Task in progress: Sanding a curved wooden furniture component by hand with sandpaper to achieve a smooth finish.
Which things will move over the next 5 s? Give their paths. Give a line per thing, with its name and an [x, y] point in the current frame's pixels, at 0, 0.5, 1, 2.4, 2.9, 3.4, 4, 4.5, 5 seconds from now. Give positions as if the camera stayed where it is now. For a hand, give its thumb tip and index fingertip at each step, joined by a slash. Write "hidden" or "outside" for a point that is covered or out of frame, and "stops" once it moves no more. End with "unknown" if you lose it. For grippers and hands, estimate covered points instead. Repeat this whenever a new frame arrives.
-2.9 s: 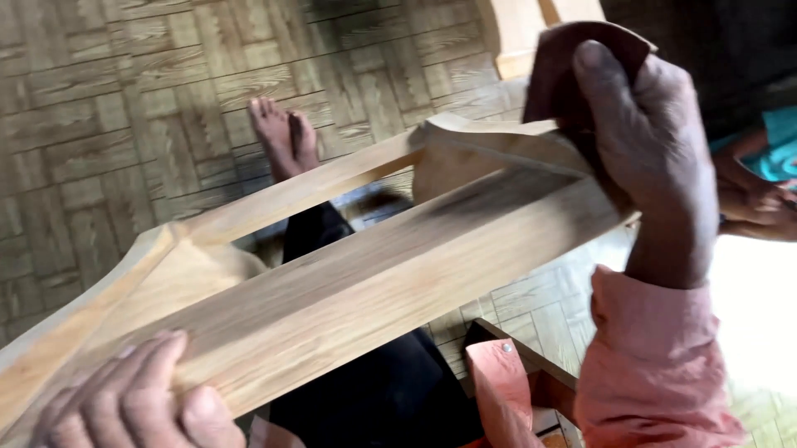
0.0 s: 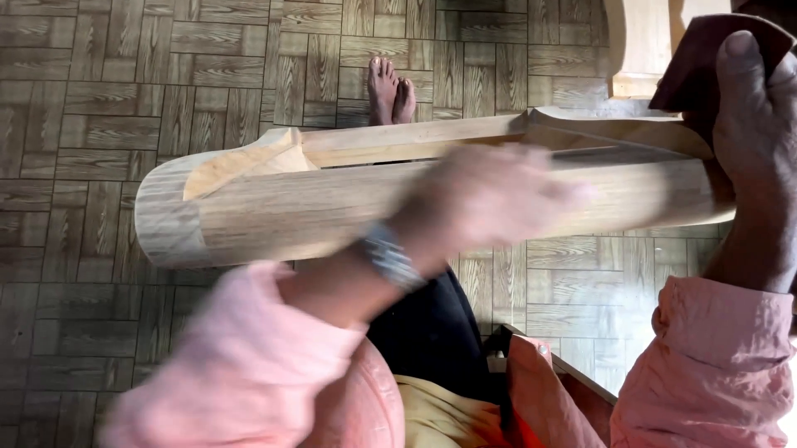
curved light wooden furniture frame: [430, 187] [418, 178] [396, 184] [321, 158] [326, 168] [307, 172] [307, 173] [278, 160] [273, 157]
folded maroon sandpaper: [712, 65] [719, 121] [725, 179] [464, 230] [425, 239] [454, 233] [451, 234] [360, 229] [216, 245]
left hand: [596, 196]/[544, 188] [536, 233]/[500, 147] [253, 209]/[243, 180] [256, 216]/[250, 182] [226, 207]/[256, 184] [215, 211]/[251, 188] [215, 214]/[250, 191] [162, 247]/[222, 171] [102, 248]/[197, 153]

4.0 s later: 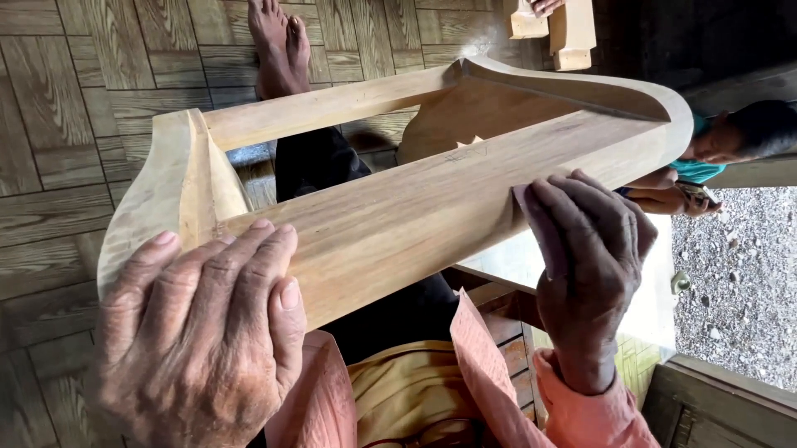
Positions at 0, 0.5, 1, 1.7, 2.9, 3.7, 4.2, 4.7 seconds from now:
curved light wooden furniture frame: [376, 193] [374, 192] [386, 194] [410, 193] [422, 187] [437, 188] [429, 149] [395, 157]
folded maroon sandpaper: [538, 227] [453, 245] [282, 318] [405, 261] [474, 254] hidden hidden [636, 41]
left hand: [281, 280]/[283, 228] [282, 367]/[255, 215] [253, 424]/[210, 197] [251, 384]/[249, 205] [281, 299]/[289, 220] [241, 327]/[261, 212] [261, 270]/[262, 176] [380, 230]/[327, 159]
right hand: [525, 210]/[528, 191] [444, 236]/[446, 213] [295, 355]/[253, 313] [458, 251]/[424, 234] [437, 255]/[461, 247] unknown

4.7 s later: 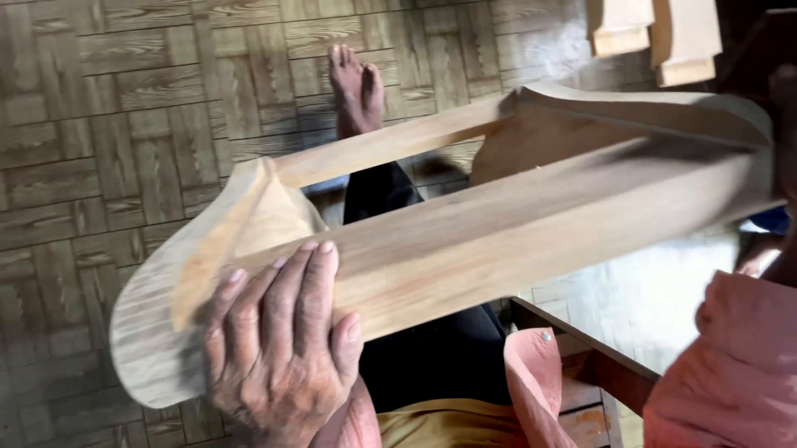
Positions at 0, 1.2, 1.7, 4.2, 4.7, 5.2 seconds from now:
curved light wooden furniture frame: [430, 218] [500, 227] [634, 218] [447, 213] [403, 261] [431, 253]
folded maroon sandpaper: [762, 60] [774, 70] [789, 67] [745, 67] [735, 76] [715, 96]
left hand: [352, 327]/[326, 246] [622, 354]/[634, 352] [703, 261]/[659, 173] [627, 228]/[613, 188] [319, 313]/[313, 276] [248, 299]/[268, 301]
right hand: [779, 73]/[749, 78] outside/[784, 74] outside/[789, 60] [710, 87]/[700, 90] unknown

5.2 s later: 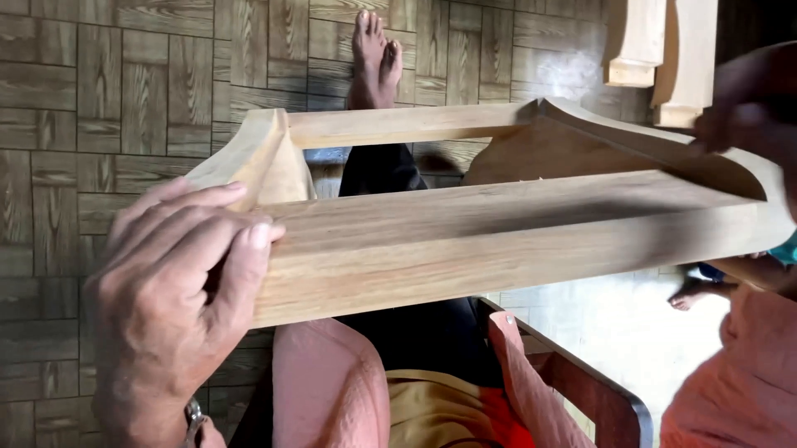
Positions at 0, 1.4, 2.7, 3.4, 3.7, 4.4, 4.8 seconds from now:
curved light wooden furniture frame: [448, 212] [438, 207] [421, 216] [366, 230] [377, 227] [386, 232] [427, 216]
folded maroon sandpaper: [729, 118] [410, 220] [527, 223] [525, 221] [344, 242] [549, 167] [619, 136]
left hand: [257, 220]/[273, 230] [238, 213]/[266, 234] [183, 225]/[249, 235] [152, 239]/[244, 231] [138, 273]/[232, 203] [124, 291]/[227, 189] [146, 284]/[232, 198]
right hand: [704, 143]/[707, 131] [382, 242]/[407, 222] [509, 231]/[518, 224] [513, 229]/[526, 226] [319, 271]/[348, 237] [508, 193]/[514, 175] [581, 153]/[578, 138]

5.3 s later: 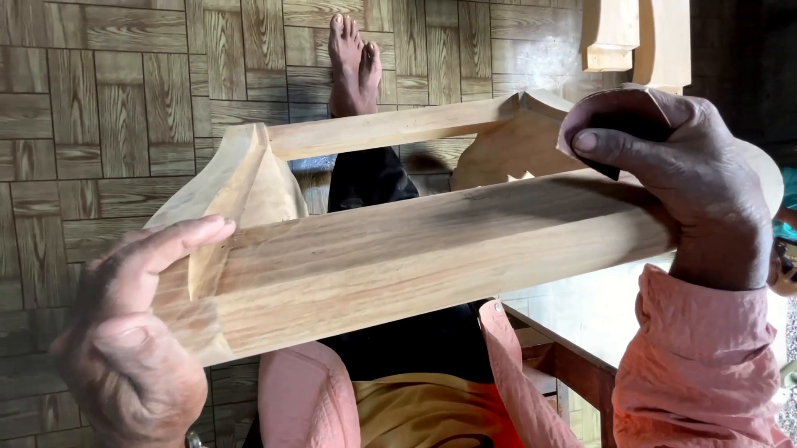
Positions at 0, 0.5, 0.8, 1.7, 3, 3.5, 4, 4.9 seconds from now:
curved light wooden furniture frame: [430, 224] [440, 218] [437, 218] [449, 227] [433, 216] [427, 229] [444, 231] [419, 233]
folded maroon sandpaper: [613, 124] [628, 127] [624, 124] [626, 133] [696, 80] [678, 86] [623, 140] [561, 259]
left hand: [111, 342]/[209, 230] [270, 295]/[257, 226] [467, 288]/[407, 215] [352, 306]/[328, 250] [521, 358]/[543, 334] [274, 236]/[265, 223] [272, 245]/[258, 274] [250, 232]/[231, 262]
right hand: [570, 145]/[570, 137] [586, 143]/[585, 131] [579, 141]/[583, 127] [583, 151]/[583, 131] [650, 84]/[663, 74] [622, 105]/[648, 114] [576, 165]/[581, 155] [520, 251]/[549, 245]

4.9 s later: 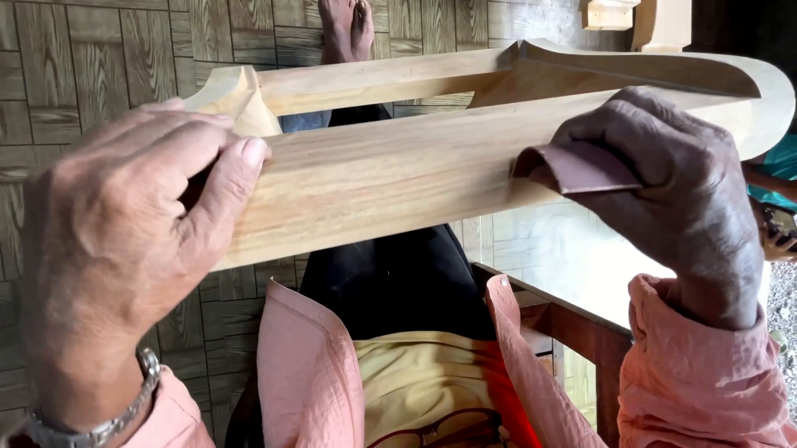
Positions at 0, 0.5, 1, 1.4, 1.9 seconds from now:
curved light wooden furniture frame: [430, 143] [420, 160] [411, 168] [408, 176] [405, 173]
folded maroon sandpaper: [579, 168] [380, 223] [513, 169] [384, 209] [425, 192]
left hand: [249, 135]/[228, 171] [204, 126]/[245, 164] [183, 134]/[246, 165] [167, 133]/[245, 172] [172, 137]/[247, 170]
right hand: [535, 162]/[566, 155] [341, 197]/[376, 178] [486, 171]/[506, 149] [353, 229]/[375, 179] [385, 216]/[423, 161]

